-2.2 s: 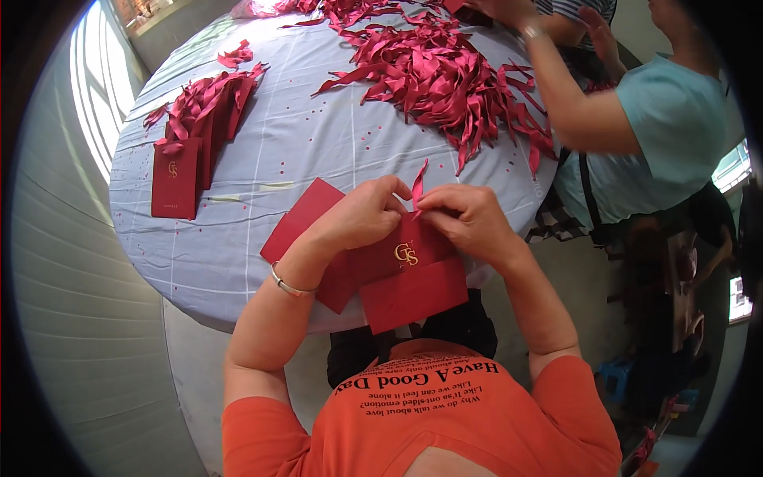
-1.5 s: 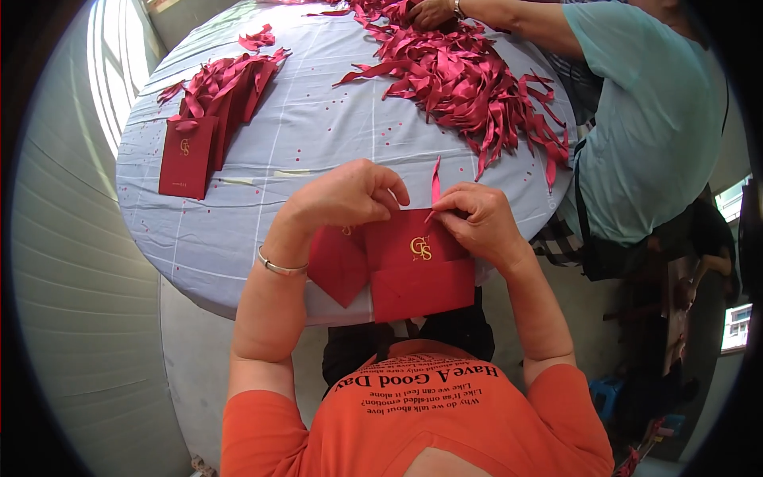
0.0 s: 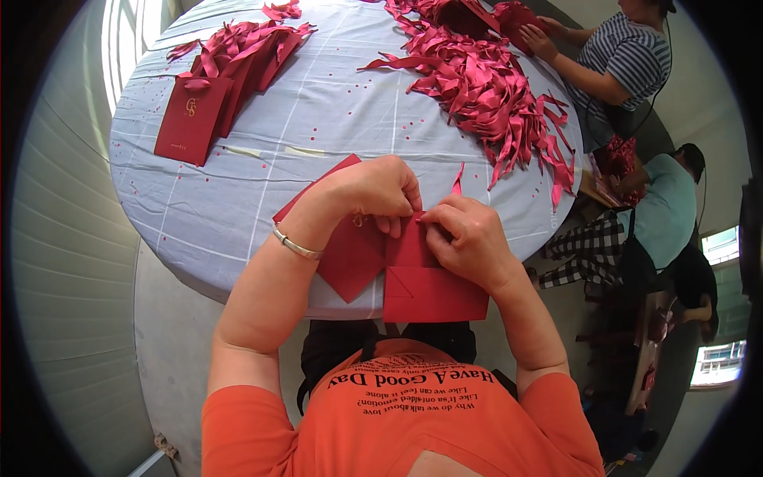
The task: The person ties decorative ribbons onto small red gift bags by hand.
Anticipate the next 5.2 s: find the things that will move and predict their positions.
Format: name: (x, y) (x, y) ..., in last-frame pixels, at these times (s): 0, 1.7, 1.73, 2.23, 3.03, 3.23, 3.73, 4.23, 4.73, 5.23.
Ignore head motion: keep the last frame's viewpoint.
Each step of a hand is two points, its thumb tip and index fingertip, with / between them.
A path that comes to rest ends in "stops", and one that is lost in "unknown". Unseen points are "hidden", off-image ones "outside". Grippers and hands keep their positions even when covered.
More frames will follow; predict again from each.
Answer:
red gift bag with gold logo: (432, 272) (445, 276) (444, 276) (447, 272) (455, 286) (457, 287) (456, 283) (447, 276) (450, 281) (429, 277)
pink satin ribbon: (453, 197) (468, 256) (467, 256) (458, 261) (453, 289) (450, 293) (450, 285) (442, 273) (449, 235) (451, 238)
left hand: (405, 211)/(412, 218) (419, 230)/(431, 233) (418, 230)/(431, 232) (417, 231)/(429, 230) (424, 248)/(442, 247) (427, 251)/(445, 250) (433, 247)/(445, 246) (419, 237)/(433, 233) (425, 238)/(427, 227) (419, 227)/(427, 220)
right hand: (433, 225)/(429, 219) (468, 204)/(457, 193) (468, 204)/(457, 192) (472, 201)/(470, 198) (440, 232)/(415, 204) (443, 234)/(413, 199) (438, 235)/(410, 207) (432, 216)/(422, 194) (466, 163)/(474, 152) (484, 236)/(479, 231)

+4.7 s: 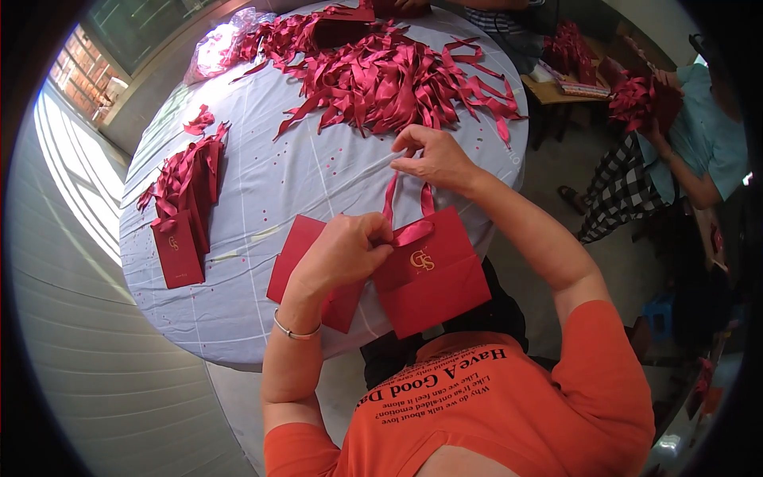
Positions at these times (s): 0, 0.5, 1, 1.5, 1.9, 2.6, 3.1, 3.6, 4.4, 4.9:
red gift bag with gold logo: (429, 273) (407, 279) (402, 282) (401, 294) (399, 295) (395, 295) (392, 294) (403, 253) (430, 149) (358, 210)
pink satin ribbon: (411, 233) (410, 236) (405, 235) (393, 230) (393, 234) (403, 248) (401, 248) (402, 243) (339, 207) (304, 186)
left hand: (386, 249)/(384, 239) (375, 243)/(380, 233) (406, 262)/(355, 193) (410, 270)/(356, 188) (412, 271)/(360, 189) (404, 287)/(362, 192) (403, 290)/(364, 190) unknown
right hand: (394, 161)/(396, 146) (443, 215)/(438, 213) (437, 208)/(428, 201) (400, 242)/(403, 235) (410, 243)/(412, 235) (434, 212)/(430, 208) (433, 234)/(430, 231) (440, 215)/(434, 210) (471, 178)/(462, 163) (363, 257)/(356, 238)

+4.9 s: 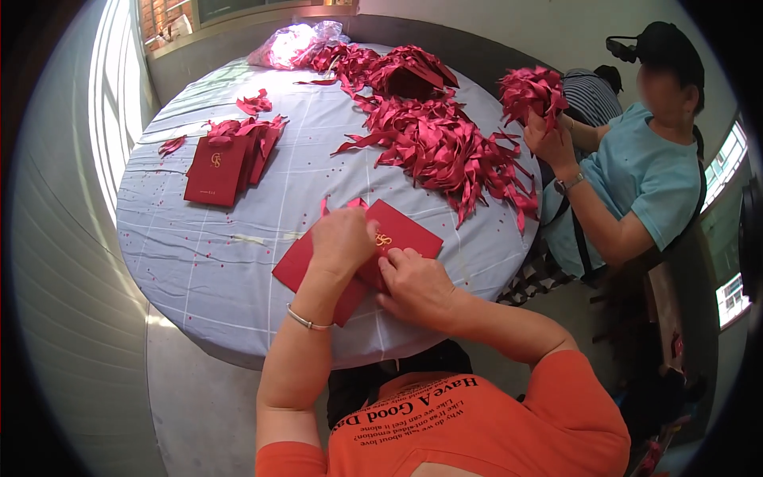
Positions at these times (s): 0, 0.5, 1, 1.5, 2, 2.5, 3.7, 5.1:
red gift bag with gold logo: (398, 243) (396, 256) (408, 274) (399, 296) (400, 297) (399, 303) (404, 318) (410, 333)
pink satin ribbon: (355, 205) (364, 205) (387, 218) (402, 235) (402, 236) (399, 234) hidden (427, 254)
pink satin ribbon: hidden hidden (451, 275) (457, 291) (456, 253) (456, 231) (448, 297) (442, 274)
left hand: (367, 223)/(357, 227) (366, 231)/(362, 223) (384, 243)/(388, 234) (390, 255)/(396, 250) (387, 253)/(395, 249) (389, 251)/(394, 248) (417, 274)/(409, 266) (424, 295)/(423, 287)
right hand: (391, 284)/(389, 266) (416, 189)/(412, 184) (419, 231)/(419, 224) (428, 247)/(428, 241) (423, 255)/(420, 248) (406, 255)/(410, 252) (422, 271)/(407, 265) (451, 229)/(460, 238)

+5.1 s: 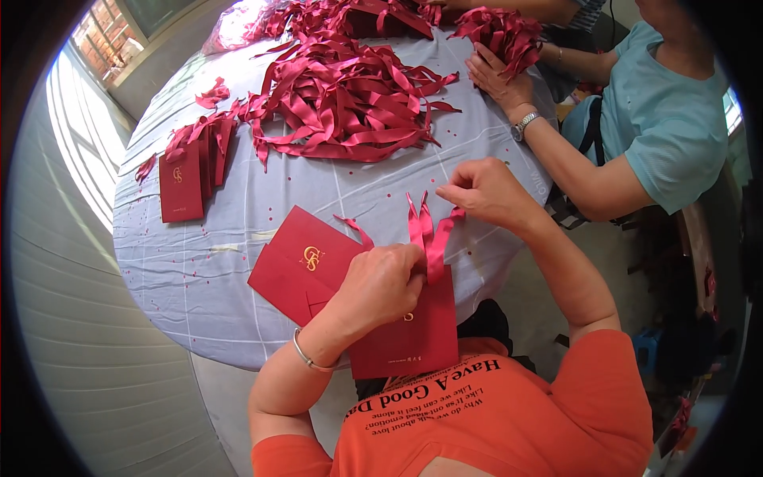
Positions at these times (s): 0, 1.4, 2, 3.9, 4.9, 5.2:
red gift bag with gold logo: (405, 324) (417, 315) (423, 302) (425, 304) (432, 298) (433, 300)
pink satin ribbon: (415, 227) (408, 215) (414, 210) (411, 206) (357, 212) (355, 217)
pink satin ribbon: (439, 244) (422, 226) (427, 218) (423, 217) (455, 271) (456, 285)
left hand: (416, 277)/(414, 266) (411, 257)/(414, 237) (375, 266)/(375, 253) (375, 255)/(387, 252) (395, 262)/(392, 251) (396, 267)/(391, 255)
right hand: (441, 189)/(455, 197) (423, 257)/(422, 252) (431, 245)/(429, 240) (410, 261)/(409, 257) (402, 237)/(392, 224) (407, 249)/(391, 247)

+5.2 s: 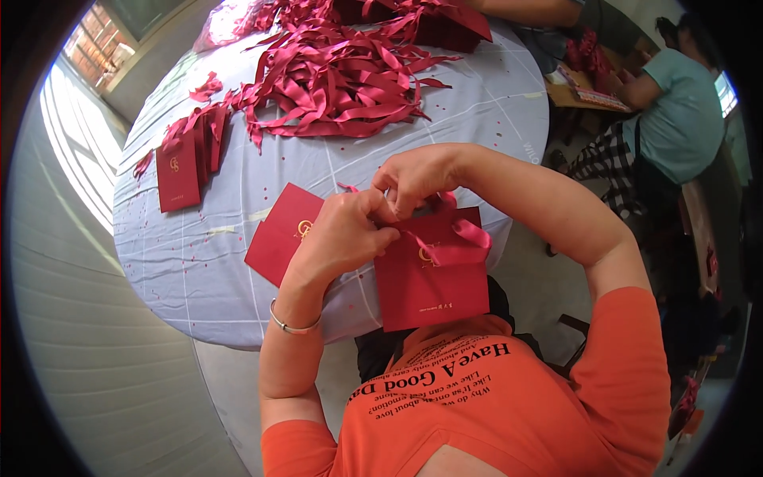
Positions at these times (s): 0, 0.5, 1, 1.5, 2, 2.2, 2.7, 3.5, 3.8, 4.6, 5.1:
red gift bag with gold logo: (430, 270) (430, 277) (426, 286) (424, 284) (411, 237) (411, 266) (410, 272) (414, 242) (417, 246) (422, 247) (424, 242)
pink satin ribbon: (349, 188) (403, 197) (457, 206) (458, 198) (448, 165) (440, 195) (439, 196) (427, 165) (436, 157) (438, 165) hidden
pink satin ribbon: (453, 253) (447, 270) (423, 241) (423, 242) (405, 194) (395, 231) (382, 243) (402, 199) (392, 203) (416, 210) (419, 203)
left hand: (391, 236)/(386, 224) (392, 240)/(387, 231) (387, 246)/(386, 238) (372, 208)/(369, 203) (360, 163)/(368, 207) (385, 189)/(391, 185) (336, 154)/(345, 148) (377, 207)/(366, 170) (380, 212)/(382, 179) (384, 217)/(398, 193) (383, 212)/(396, 188)
right hand: (403, 219)/(386, 218) (407, 227)/(384, 222) (397, 143)/(394, 131) (463, 241)/(474, 235) (461, 183)/(472, 173) (451, 206)/(461, 195) (454, 211)/(464, 197) (443, 193)/(444, 181) (414, 206)/(409, 192) (443, 174)/(450, 176) (448, 160)/(454, 170)

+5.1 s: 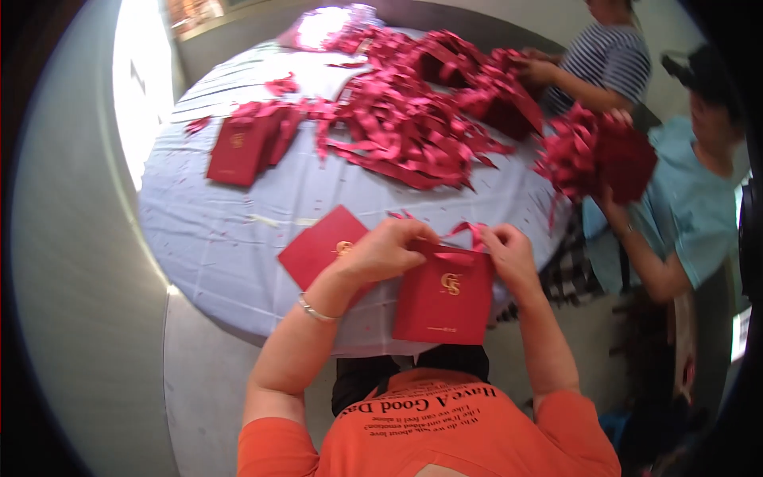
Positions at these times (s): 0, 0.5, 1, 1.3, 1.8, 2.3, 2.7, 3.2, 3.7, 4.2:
red gift bag with gold logo: (445, 292) (352, 111) (232, 164) (222, 175) stops
red gift bag with gold logo: (328, 253) (328, 253) (328, 253) (328, 253) (335, 273) (374, 251) (403, 252) (395, 280) (387, 280) (383, 287)
pink satin ribbon: (453, 259) (314, 171) (237, 126) (225, 144) stops
pink satin ribbon: hidden hidden hidden hidden hidden hidden hidden hidden (445, 177) (442, 234)
left hand: (416, 258)/(432, 241) (346, 159)/(357, 163) (410, 217)/(402, 187) (365, 202)/(366, 191) (345, 223)/(338, 208) (344, 189)/(340, 185) (363, 203)/(360, 196) (394, 233)/(395, 231) (386, 229)/(388, 227) (400, 247)/(394, 239)
right hand: (479, 230)/(480, 240) (415, 65)/(403, 73) (256, 134)/(266, 135) (338, 162)/(340, 160) (377, 285)/(390, 261) (398, 232)/(402, 211) (425, 227)/(429, 204) (412, 227)/(413, 218) (445, 178)/(449, 171) (507, 258)/(496, 224)

